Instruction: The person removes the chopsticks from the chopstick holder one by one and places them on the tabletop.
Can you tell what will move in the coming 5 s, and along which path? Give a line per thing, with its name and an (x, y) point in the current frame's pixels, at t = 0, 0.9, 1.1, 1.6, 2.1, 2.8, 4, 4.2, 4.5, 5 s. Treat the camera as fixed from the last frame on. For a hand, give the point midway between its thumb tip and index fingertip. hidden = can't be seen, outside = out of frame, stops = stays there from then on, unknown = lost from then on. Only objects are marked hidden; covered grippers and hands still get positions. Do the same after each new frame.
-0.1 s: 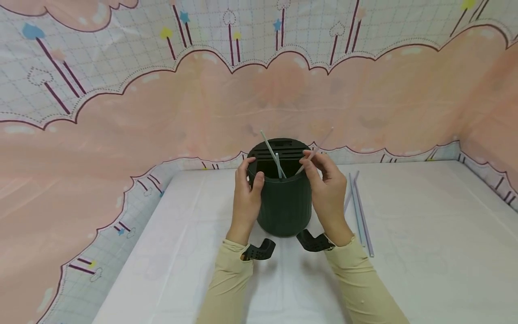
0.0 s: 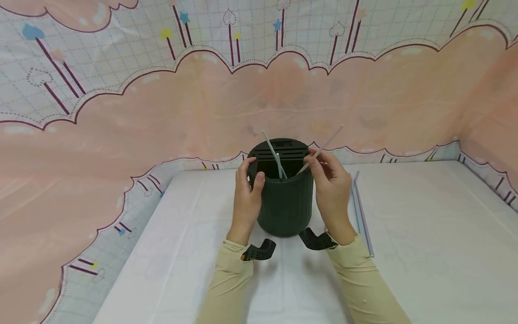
pink chopstick: (316, 154) (360, 151) (368, 157) (358, 171) (346, 184) (328, 207) stops
right hand: (302, 157) (361, 144) (377, 146) (362, 150) (339, 171) (322, 189) (315, 197) (318, 181) (325, 155) (285, 166)

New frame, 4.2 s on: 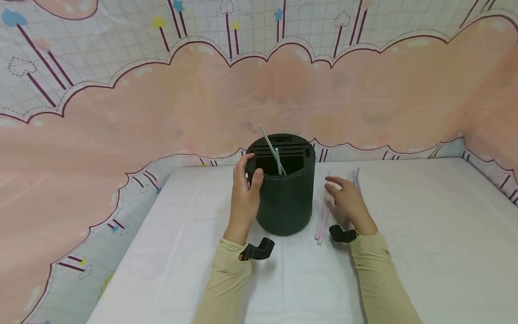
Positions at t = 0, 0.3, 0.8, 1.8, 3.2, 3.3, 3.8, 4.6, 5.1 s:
light blue chopstick: (278, 162) (278, 162) (278, 162) (298, 162) (365, 160) (348, 171) (331, 185) (322, 211) (316, 222)
right hand: (320, 181) (328, 153) (286, 164) (286, 164) (357, 142) (341, 150) (322, 165) (316, 189) (315, 194)

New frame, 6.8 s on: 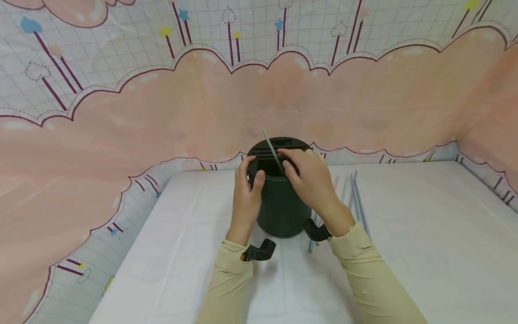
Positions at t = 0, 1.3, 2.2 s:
light green chopstick: (275, 156) (316, 158) (381, 165)
right hand: (276, 156) (300, 161) (381, 151)

